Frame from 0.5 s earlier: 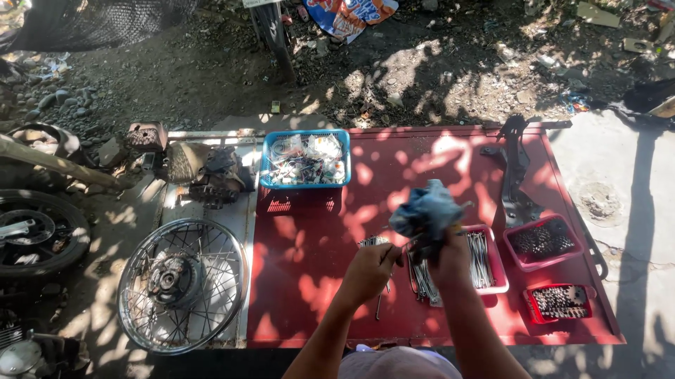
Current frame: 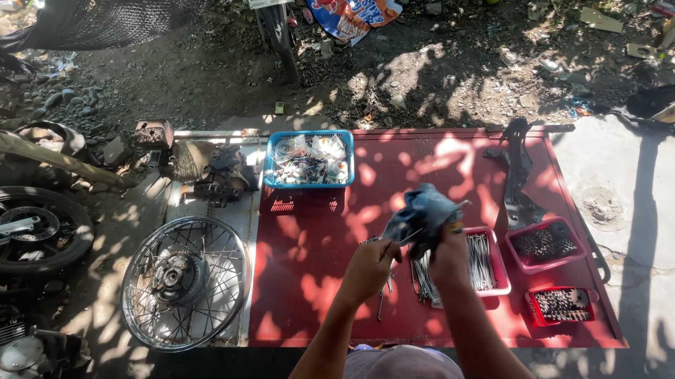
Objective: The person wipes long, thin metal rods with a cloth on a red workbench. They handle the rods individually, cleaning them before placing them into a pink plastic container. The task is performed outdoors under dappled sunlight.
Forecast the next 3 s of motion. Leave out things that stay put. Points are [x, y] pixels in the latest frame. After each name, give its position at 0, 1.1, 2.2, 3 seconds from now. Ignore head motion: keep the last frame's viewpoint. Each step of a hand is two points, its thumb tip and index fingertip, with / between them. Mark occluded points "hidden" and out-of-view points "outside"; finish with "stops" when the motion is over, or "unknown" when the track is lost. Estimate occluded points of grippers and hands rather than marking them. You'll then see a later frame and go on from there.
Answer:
blue-gray cloth rag: [425, 218] [416, 233] [465, 219] [474, 217]
thin metal spoke rod: [427, 225] [434, 228] [459, 215] [458, 216]
left hand: [394, 247]/[398, 263] [398, 244]/[400, 263] [421, 227]/[420, 255] [418, 226]/[417, 255]
right hand: [442, 218]/[426, 216] [440, 225]/[435, 228] [477, 207]/[469, 214] [498, 199]/[496, 200]

